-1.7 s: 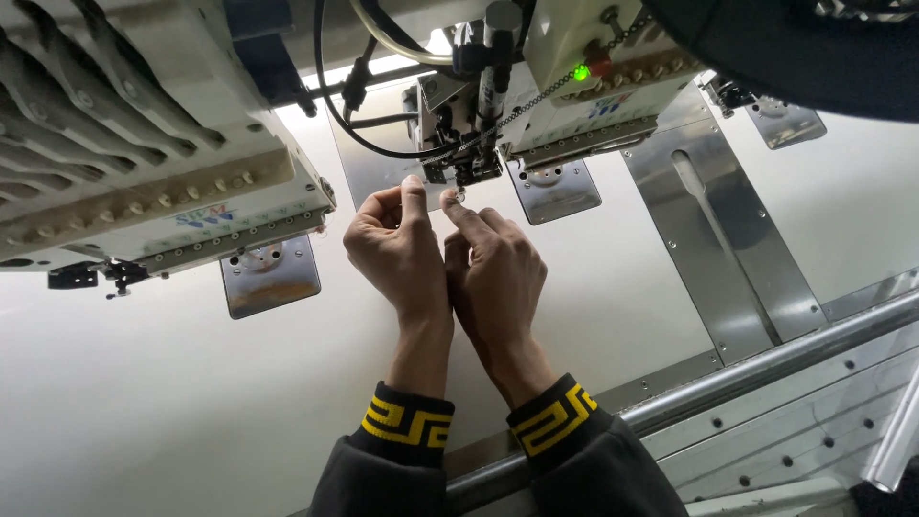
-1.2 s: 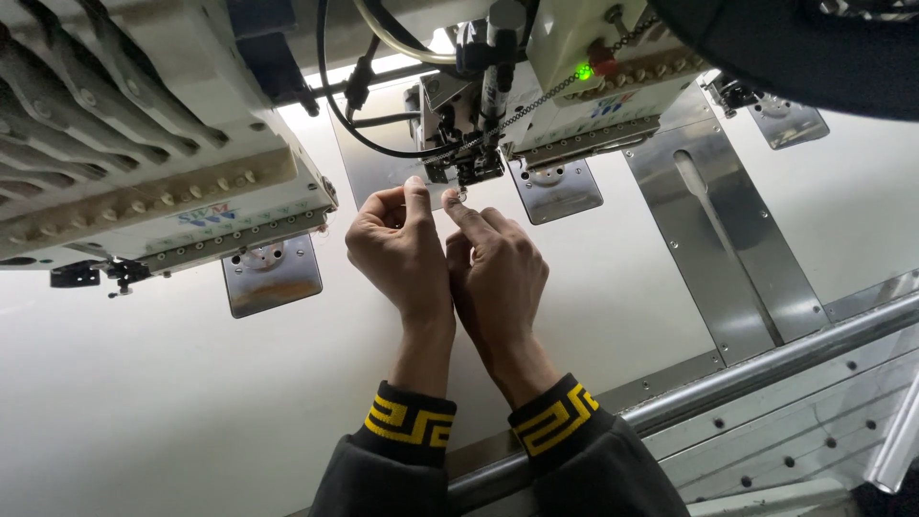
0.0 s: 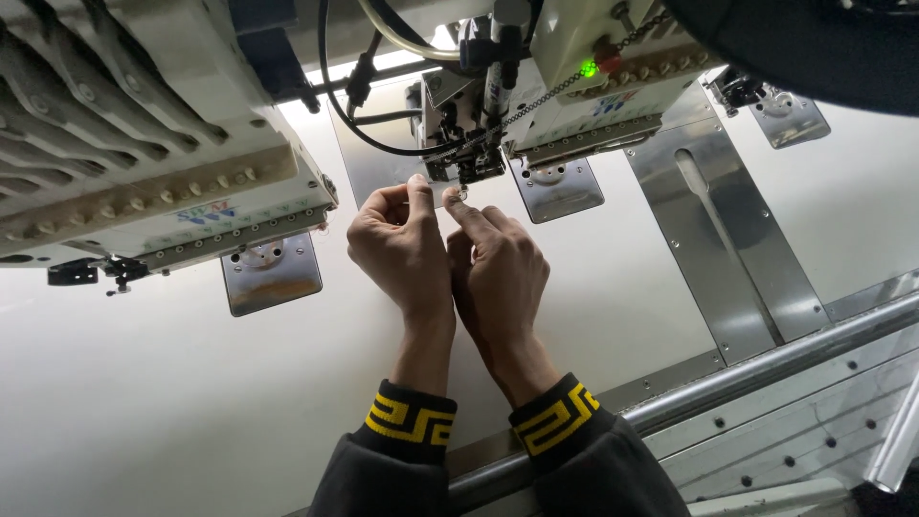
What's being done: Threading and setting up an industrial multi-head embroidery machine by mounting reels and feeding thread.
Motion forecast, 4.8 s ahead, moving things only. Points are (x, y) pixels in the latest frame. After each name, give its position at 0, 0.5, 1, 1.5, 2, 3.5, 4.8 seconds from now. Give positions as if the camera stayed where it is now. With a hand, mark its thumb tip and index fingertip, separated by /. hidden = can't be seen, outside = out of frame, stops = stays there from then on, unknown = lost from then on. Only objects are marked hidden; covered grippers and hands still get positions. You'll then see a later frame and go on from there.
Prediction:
left hand: (416, 183)/(425, 192) (414, 185)/(423, 193) (412, 185)/(421, 194) (407, 189)/(418, 199) (409, 200)/(421, 217) (448, 203)/(449, 205) (401, 187)/(405, 200)
right hand: (461, 231)/(443, 194) (462, 230)/(444, 195) (459, 231)/(443, 195) (459, 231)/(444, 195) (442, 214)/(442, 201) (459, 205)/(454, 221) (466, 207)/(454, 196)

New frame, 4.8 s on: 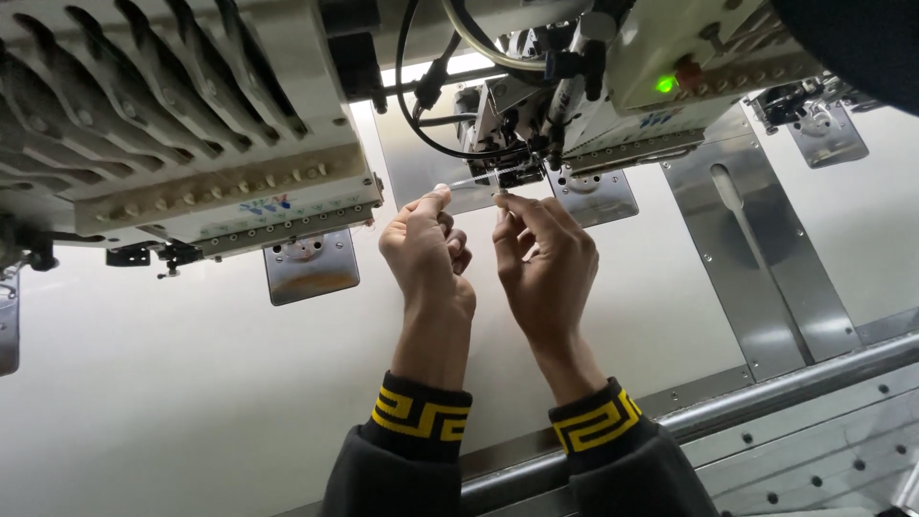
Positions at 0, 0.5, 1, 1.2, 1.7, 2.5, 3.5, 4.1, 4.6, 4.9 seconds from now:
small thin metal blade: (468, 187) (477, 183) (480, 184) (482, 183) stops
left hand: (443, 190)/(447, 202) (455, 185)/(455, 199) (459, 185)/(459, 196) (463, 185)/(463, 197) (464, 184)/(462, 194) (462, 184)/(460, 196) (472, 181)/(471, 192) (482, 177)/(485, 186) stops

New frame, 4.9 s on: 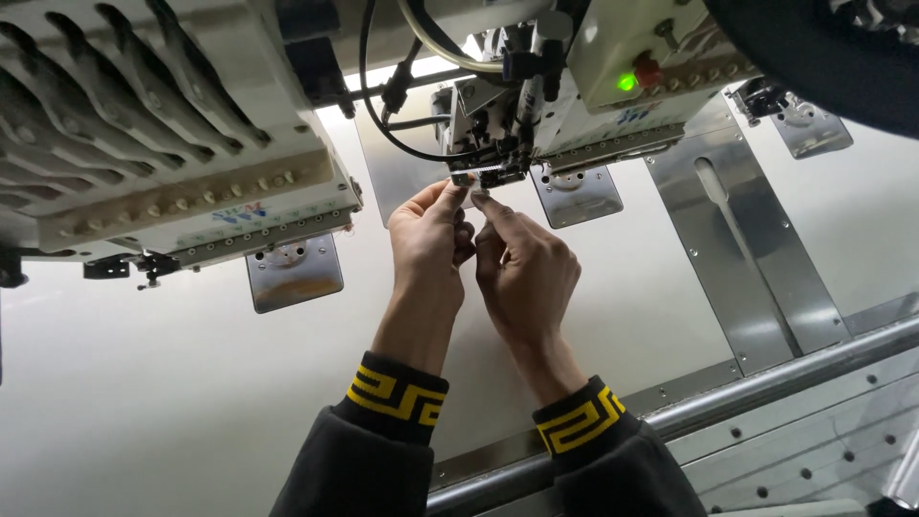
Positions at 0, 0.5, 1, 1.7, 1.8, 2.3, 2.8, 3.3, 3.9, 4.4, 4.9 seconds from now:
left hand: (468, 174)/(472, 184) (453, 206)/(460, 186) (455, 214)/(460, 183) (451, 214)/(457, 179) (450, 212)/(456, 179) (454, 211)/(462, 185) (468, 207)/(476, 180) (462, 215)/(469, 185) (468, 216)/(477, 186) (463, 225)/(467, 204) (456, 226)/(456, 206)
right hand: (494, 224)/(472, 196) (492, 225)/(473, 196) (488, 227)/(469, 194) (486, 232)/(462, 200) (485, 233)/(463, 203) (486, 236)/(462, 199) (488, 236)/(464, 205) (488, 238)/(464, 205) (495, 231)/(469, 200) (504, 221)/(504, 180) (492, 226)/(483, 188)

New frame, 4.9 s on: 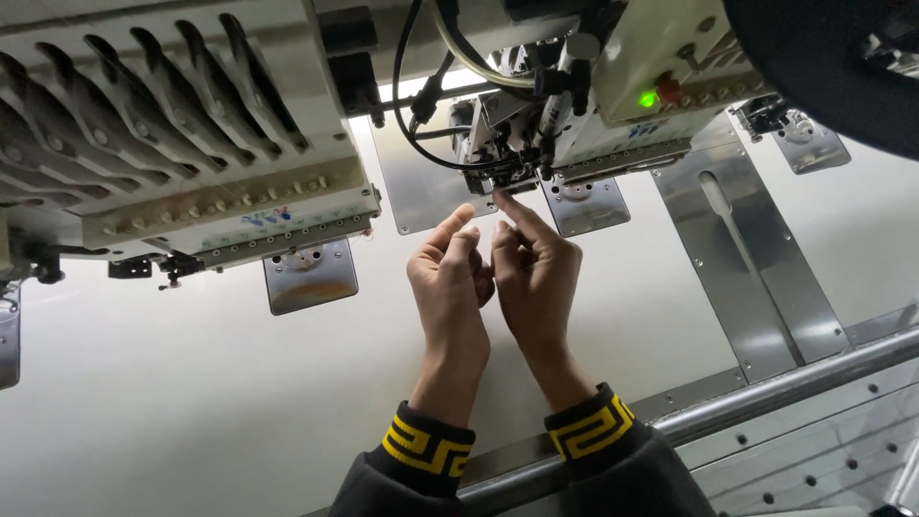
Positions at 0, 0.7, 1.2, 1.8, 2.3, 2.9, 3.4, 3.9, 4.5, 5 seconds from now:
left hand: (471, 229)/(470, 210) (475, 230)/(474, 207) (472, 228)/(474, 206) (475, 226)/(478, 203) (476, 226)/(481, 203) (473, 224)/(480, 202) (475, 223)/(483, 201) (483, 235)/(474, 206) (632, 397)/(632, 376) outside
right hand: (506, 230)/(498, 194) (511, 227)/(510, 186) (512, 226)/(506, 194) (561, 208)/(546, 193) (551, 201)/(536, 188) (551, 201)/(535, 191) (538, 216)/(521, 203) (553, 261)/(541, 254) outside/(716, 463) outside

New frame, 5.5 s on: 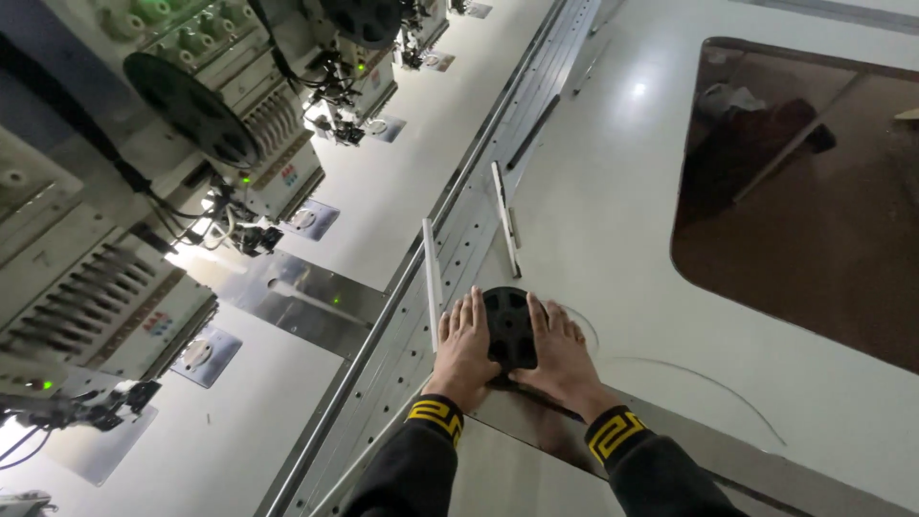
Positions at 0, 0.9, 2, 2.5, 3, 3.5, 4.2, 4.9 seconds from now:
black spoked plastic reel: (507, 325) (344, 383) (157, 434) (142, 499) (128, 466) (158, 448) (180, 437) (198, 418)
left hand: (494, 368)/(475, 289) (258, 450)/(204, 409) outside outside outside outside outside outside
right hand: (512, 377)/(530, 295) (371, 459)/(352, 350) outside/(120, 424) outside outside outside (85, 503)/(71, 499) (153, 473)/(127, 473)

